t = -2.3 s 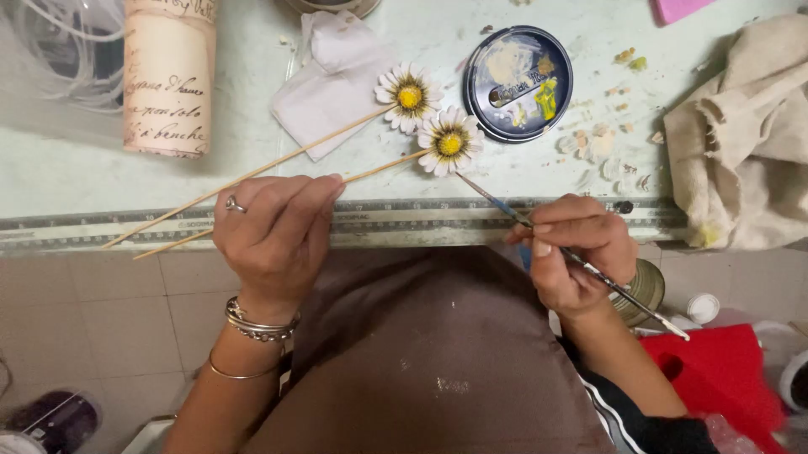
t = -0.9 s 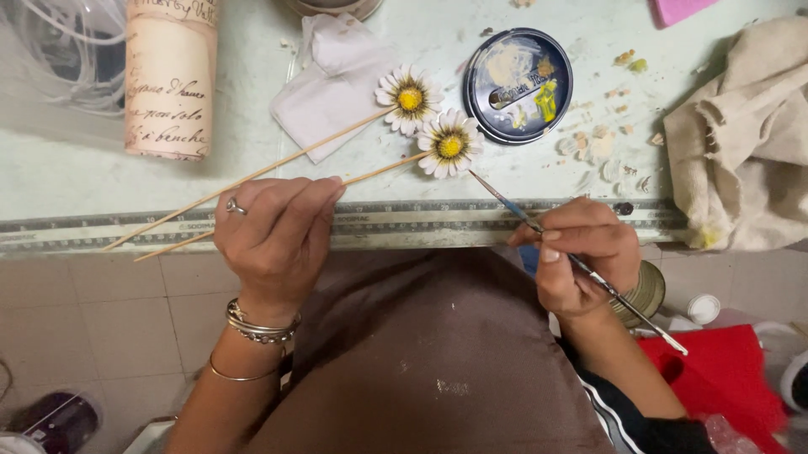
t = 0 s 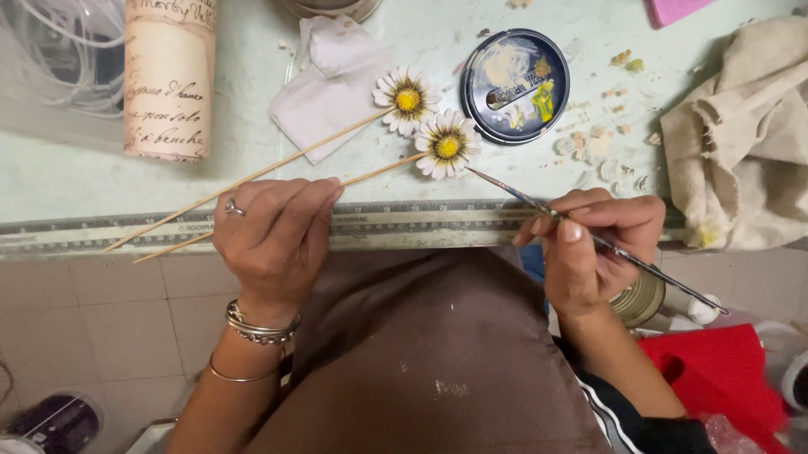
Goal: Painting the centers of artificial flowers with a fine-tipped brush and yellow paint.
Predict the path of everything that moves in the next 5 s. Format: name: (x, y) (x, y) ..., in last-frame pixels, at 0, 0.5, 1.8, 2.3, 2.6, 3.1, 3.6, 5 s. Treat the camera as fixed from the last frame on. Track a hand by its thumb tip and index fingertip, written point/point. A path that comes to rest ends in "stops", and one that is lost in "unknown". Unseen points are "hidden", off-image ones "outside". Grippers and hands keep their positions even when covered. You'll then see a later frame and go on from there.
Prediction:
fine-tipped paintbrush: (597, 241) (593, 243) (635, 202) (641, 230) (615, 244) (608, 249) (613, 245) (611, 257)
right hand: (572, 224)/(592, 220) (565, 223)/(582, 220) (606, 168)/(613, 173) (595, 198)/(600, 198) (554, 209)/(541, 213) (545, 211)/(532, 221) (557, 209)/(558, 212) (536, 220)/(536, 218)

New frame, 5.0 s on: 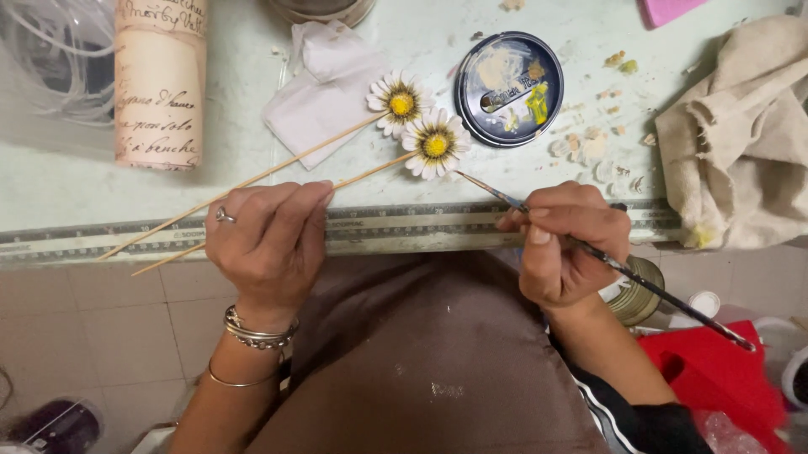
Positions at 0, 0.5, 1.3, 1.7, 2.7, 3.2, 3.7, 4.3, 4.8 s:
fine-tipped paintbrush: (606, 260) (597, 259) (596, 271) (596, 269) (579, 257) (574, 262) (646, 228) (642, 231) (598, 267)
right hand: (531, 223)/(531, 220) (528, 224)/(527, 225) (530, 238)/(532, 237) (536, 237)/(539, 232) (528, 233)/(525, 222) (523, 241)/(522, 229) (599, 189)/(597, 179) (597, 192)/(600, 187) (542, 237)/(543, 230)

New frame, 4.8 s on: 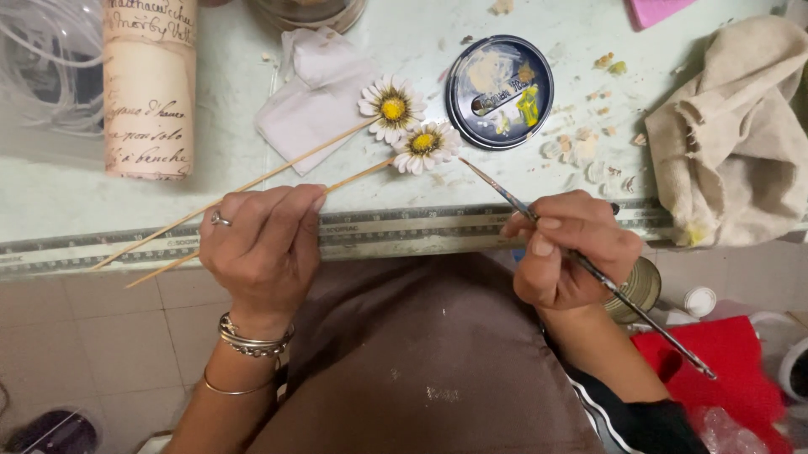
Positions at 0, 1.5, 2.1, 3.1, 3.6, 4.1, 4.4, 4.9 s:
white daisy on a wooden stick: (425, 146) (424, 145) (424, 145) (423, 145) (424, 146) (423, 146) (423, 146) (422, 163)
fine-tipped paintbrush: (588, 267) (530, 277) (532, 282) (539, 280) (543, 275) (542, 274) (539, 274) (638, 241)
left hand: (316, 193)/(316, 190) (318, 193)/(317, 188) (316, 192)/(316, 187) (317, 194)/(315, 189) (317, 193)/(319, 189) (317, 192)/(319, 189) (317, 192)/(317, 190) (308, 205)/(306, 203)
right hand: (532, 238)/(534, 231) (479, 266)/(487, 251) (481, 276)/(491, 256) (487, 263)/(492, 250) (494, 257)/(497, 245) (495, 250)/(492, 241) (491, 253)/(491, 241) (606, 221)/(622, 224)

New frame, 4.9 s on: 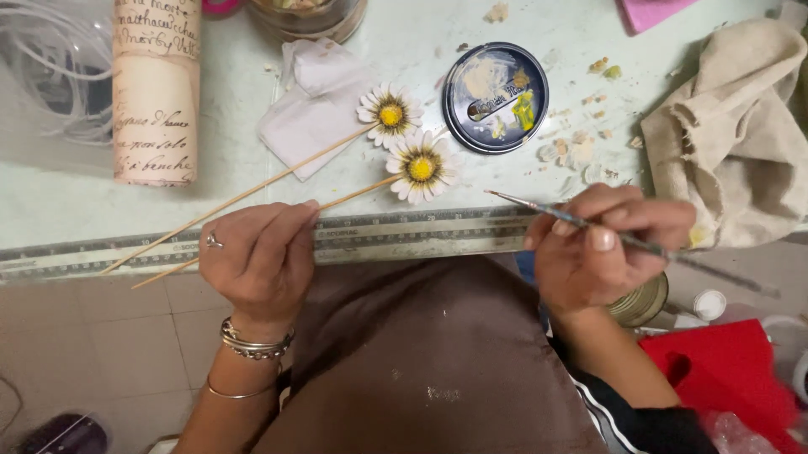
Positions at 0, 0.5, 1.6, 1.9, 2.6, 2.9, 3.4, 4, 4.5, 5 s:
white daisy on a wooden stick: (420, 168) (362, 224) (398, 238) (402, 240) (409, 242) (409, 249) (401, 226) stops
fine-tipped paintbrush: (631, 242) (585, 192) (571, 255) (572, 260) (578, 238) (619, 213) (616, 217) (619, 247) (561, 304) (559, 309)
left hand: (310, 209)/(307, 208) (300, 285)/(304, 272) (345, 275)/(347, 269) (348, 276)/(347, 272) (351, 276)/(348, 271) (348, 285)/(344, 283) (340, 278)/(336, 280) stops
right hand: (600, 223)/(616, 226) (547, 188)/(538, 184) (505, 247)/(509, 244) (502, 251)/(508, 251) (520, 238)/(526, 239) (573, 192)/(582, 190) (559, 180)/(563, 175) (558, 211)/(564, 211) (497, 281)/(504, 279) (499, 282)/(505, 287)

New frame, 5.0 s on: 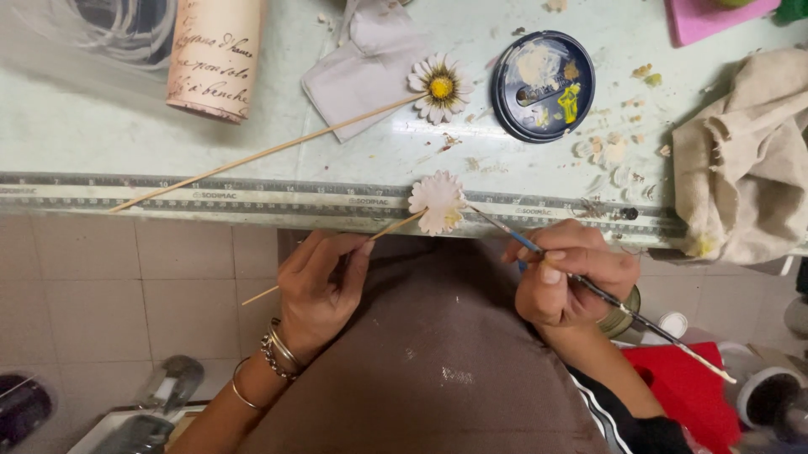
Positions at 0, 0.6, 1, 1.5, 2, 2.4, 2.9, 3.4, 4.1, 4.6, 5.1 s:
fine-tipped paintbrush: (601, 293) (604, 293) (610, 288) (616, 299) (638, 253) (645, 253) (623, 325) (596, 336) (610, 338) (670, 306) (699, 177)
right hand: (543, 261)/(544, 268) (537, 257)/(544, 260) (545, 253)/(547, 254) (541, 262)/(543, 262) (559, 231)/(555, 230) (563, 221)/(555, 222) (525, 260)/(528, 268) (516, 267)/(529, 270) (519, 274)/(528, 279) (602, 244)/(588, 250) (633, 142)/(623, 148)

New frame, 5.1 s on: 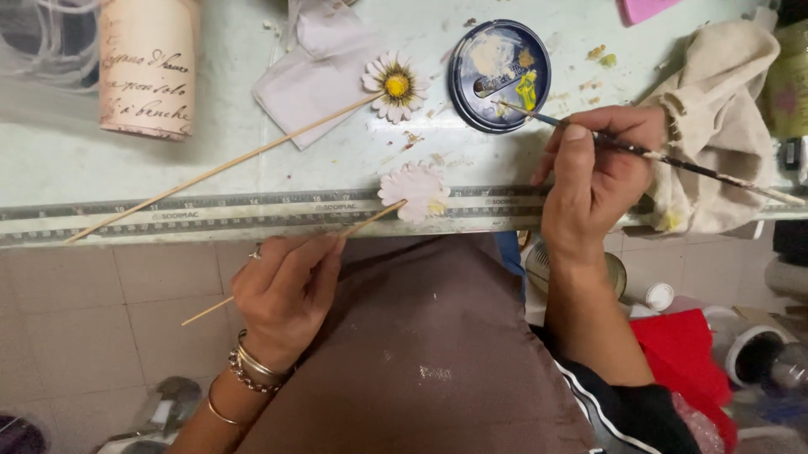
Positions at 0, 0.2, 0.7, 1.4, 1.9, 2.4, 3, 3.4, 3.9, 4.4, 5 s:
fine-tipped paintbrush: (649, 154) (644, 153) (637, 194) (565, 299) (576, 298) (575, 300) (570, 305) (579, 316) (587, 308) (595, 300) (575, 312)
right hand: (582, 125)/(576, 131) (575, 125)/(573, 124) (587, 155)/(595, 153) (487, 251)/(492, 256) (498, 256)/(504, 258) (495, 257)/(499, 260) (481, 254)/(489, 259) (484, 257)/(497, 267) (497, 252)/(503, 264) (504, 253)/(509, 266) (487, 254)/(493, 268)

